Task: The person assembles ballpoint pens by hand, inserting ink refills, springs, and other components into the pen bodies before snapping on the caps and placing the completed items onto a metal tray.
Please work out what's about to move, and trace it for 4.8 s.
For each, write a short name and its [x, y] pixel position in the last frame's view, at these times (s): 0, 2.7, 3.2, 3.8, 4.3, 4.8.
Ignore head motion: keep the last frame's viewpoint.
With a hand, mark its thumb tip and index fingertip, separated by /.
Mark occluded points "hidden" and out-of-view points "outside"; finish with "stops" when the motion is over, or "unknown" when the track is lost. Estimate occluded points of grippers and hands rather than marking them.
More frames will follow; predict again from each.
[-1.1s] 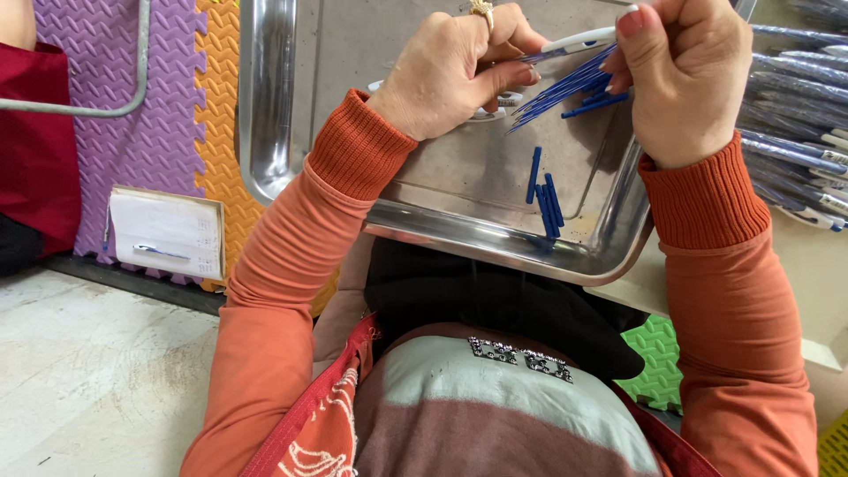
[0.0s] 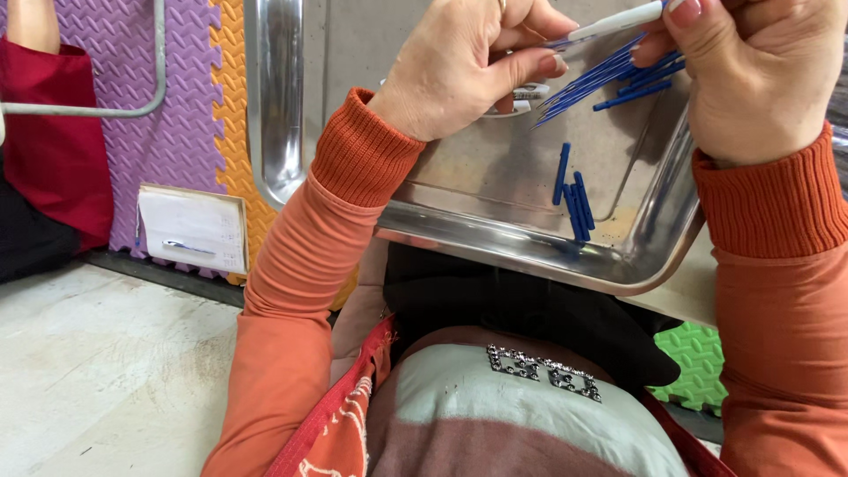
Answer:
white and clear pen with blue refill: [594, 30] [576, 25] [579, 32] [573, 37] hidden hidden
left hand: [559, 64]/[572, 39] [548, 44]/[563, 20] [560, 52]/[571, 27] [564, 50]/[571, 61] [563, 52]/[574, 45] [563, 52]/[571, 47]

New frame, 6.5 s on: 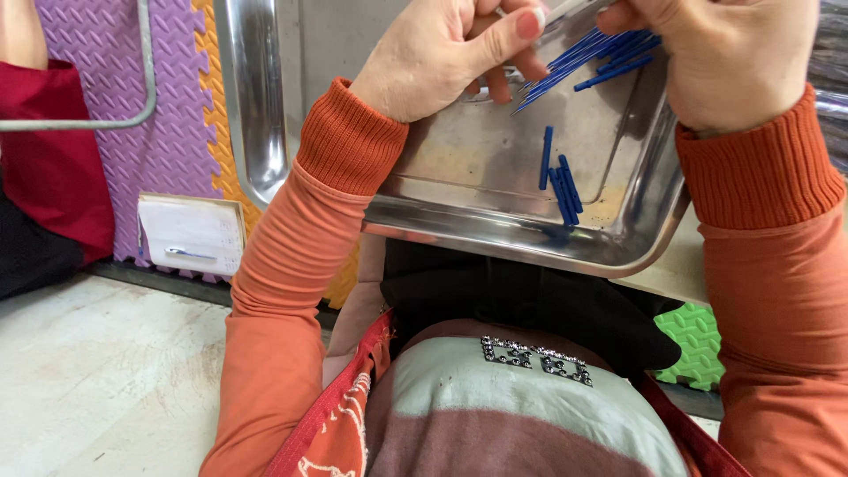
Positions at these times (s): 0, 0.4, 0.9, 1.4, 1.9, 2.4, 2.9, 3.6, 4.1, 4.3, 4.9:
white and clear pen with blue refill: [563, 11] [590, 17] hidden hidden hidden hidden hidden hidden hidden hidden hidden
clear pen barrel with white clip: hidden hidden [480, 46] [480, 46] [487, 45] [482, 54] [491, 7] [512, 24] [527, 1] outside outside
left hand: [535, 24]/[541, 34] [558, 35]/[559, 33] outside outside/[464, 4] [473, 47]/[461, 34] [461, 56]/[456, 46] [482, 27]/[481, 4] [505, 36]/[523, 12] [511, 18]/outside outside outside
right hand: outside outside outside outside/[837, 30] [592, 28]/[588, 36] unknown

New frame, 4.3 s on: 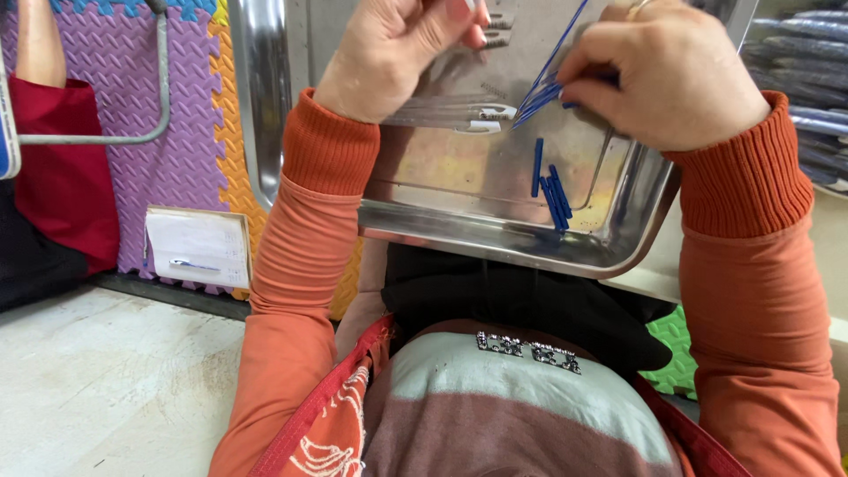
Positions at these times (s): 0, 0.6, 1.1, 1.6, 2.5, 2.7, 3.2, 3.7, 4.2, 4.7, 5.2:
clear pen barrel with white clip: [470, 4] outside [490, 10] [501, 42] [490, 7] [490, 8] [507, 43] [506, 42] [519, 45] [516, 46] [529, 44]
thin blue ink refill: hidden [534, 98] outside [570, 25] outside outside [567, 24] hidden hidden hidden hidden
short blue pen plunger: [537, 167] [537, 167] [537, 167] [537, 167] [523, 106] [553, 29] outside outside [619, 11] [592, 12] [608, 2]
left hand: [466, 9]/[481, 24] outside/[491, 2] [479, 10]/[507, 17] [492, 39]/[524, 37] [475, 7]/[510, 10] [478, 8]/[513, 10] [500, 38]/[528, 40] [498, 39]/[528, 36] [509, 42]/[538, 45] [508, 41]/[534, 62] [517, 40]/[552, 48]
right hand: [564, 85]/[566, 81] [545, 84]/[550, 76] outside [574, 22]/outside [552, 103]/[558, 102] [599, 47]/[562, 8] outside [617, 1]/outside [584, 27]/[625, 3] outside [584, 5]/[590, 12]

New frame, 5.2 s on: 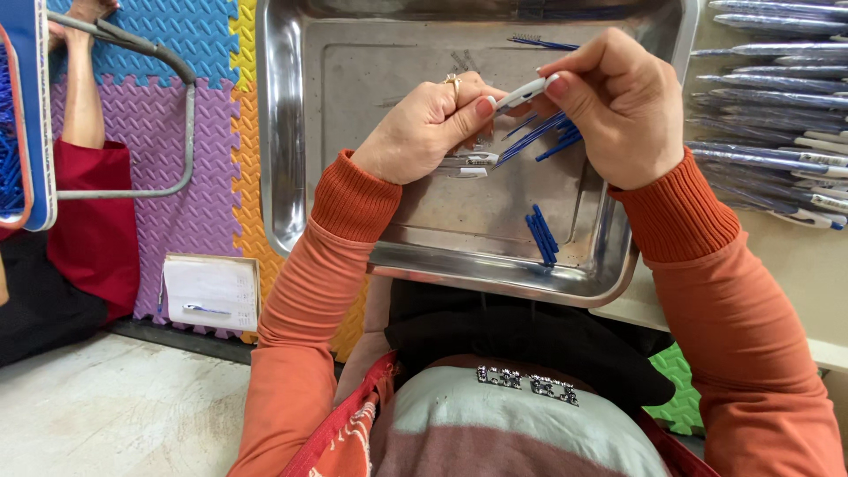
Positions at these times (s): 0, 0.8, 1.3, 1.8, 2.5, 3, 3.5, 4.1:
clear pen barrel with white clip: [505, 103] [525, 92] [521, 94] [514, 95] [517, 92] [518, 97] stops
short blue pen plunger: [565, 70] [585, 57] [585, 57] [579, 58] hidden hidden hidden hidden
left hand: [494, 101]/[526, 106] [493, 120]/[523, 98] [491, 119]/[521, 98] [483, 117]/[513, 96] [487, 117]/[516, 99] [490, 117]/[519, 104] stops
right hand: [548, 72]/[554, 77] [600, 31]/[601, 54] [599, 35]/[599, 56] [587, 41]/[576, 49] [585, 37]/[584, 55] [584, 33]/[579, 66] [583, 38]/[581, 68] [579, 45]/[576, 64]

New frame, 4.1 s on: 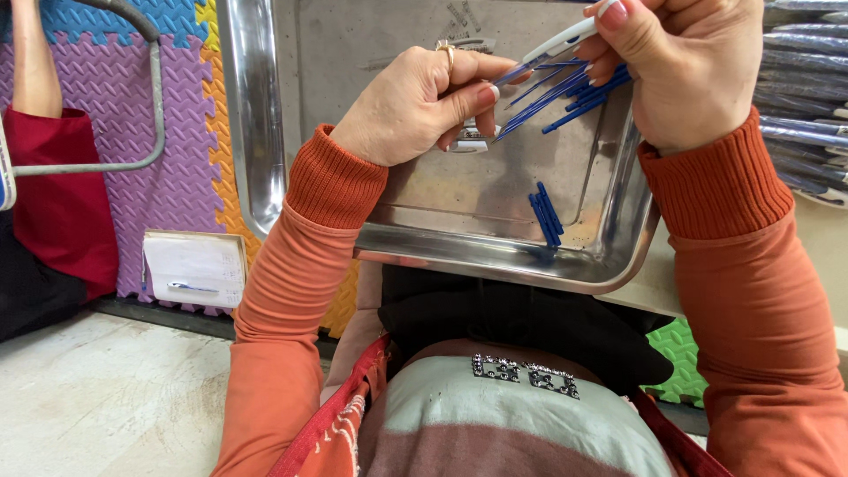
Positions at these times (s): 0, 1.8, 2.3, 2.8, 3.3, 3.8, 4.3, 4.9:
clear pen barrel with white clip: hidden [460, 47] [460, 47] [460, 47] [455, 56] [470, 25] [475, 28] [482, 27]
left hand: [495, 92]/[526, 72] [472, 22]/[481, 36] [450, 12]/[460, 31] [447, 53]/[443, 38] [449, 63]/[434, 53] [457, 42]/[452, 38] [466, 41]/[461, 38] [475, 37]/[469, 37]
right hand: outside/[596, 19] outside unknown

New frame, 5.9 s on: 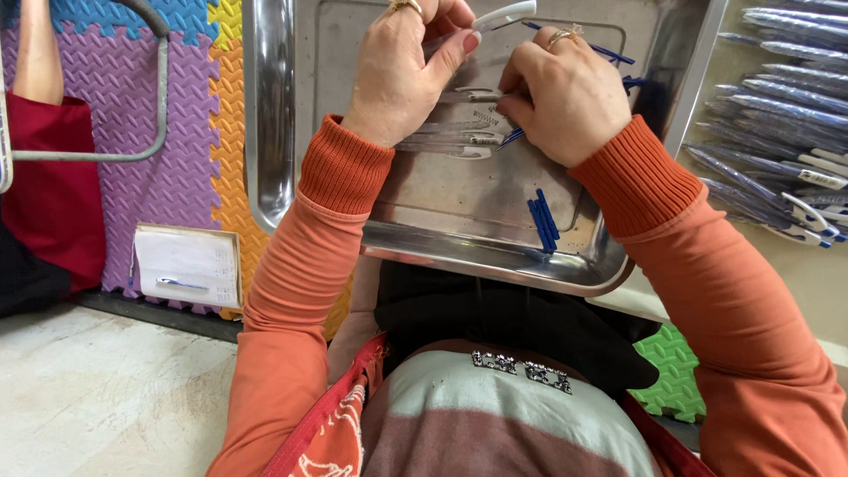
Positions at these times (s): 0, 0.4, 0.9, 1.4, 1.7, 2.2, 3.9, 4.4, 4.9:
clear pen barrel with white clip: [481, 24] [480, 33] [486, 33] [487, 45] [485, 45] hidden [472, 56] hidden hidden
thin blue ink refill: [538, 77] [532, 72] [543, 26] [547, 37] [549, 37] hidden hidden hidden hidden
short blue pen plunger: hidden hidden [565, 131] [565, 131] [565, 131] [565, 131] [565, 131] [565, 131] [546, 121]
left hand: [475, 34]/[465, 31] [471, 40]/[465, 37] [476, 44]/[470, 40] [477, 51]/[473, 47] [479, 52]/[473, 47] [469, 34]/[473, 15] [473, 61]/[468, 55] [479, 52]/[424, 68] [471, 34]/[460, 57]
right hand: [503, 101]/[518, 86] [536, 60]/[543, 59] [556, 38]/[548, 33] [563, 39]/[559, 27] [557, 32]/[562, 23] [579, 32]/[588, 41] [574, 33]/[571, 32] [574, 125]/[600, 128] [555, 126]/[576, 127]

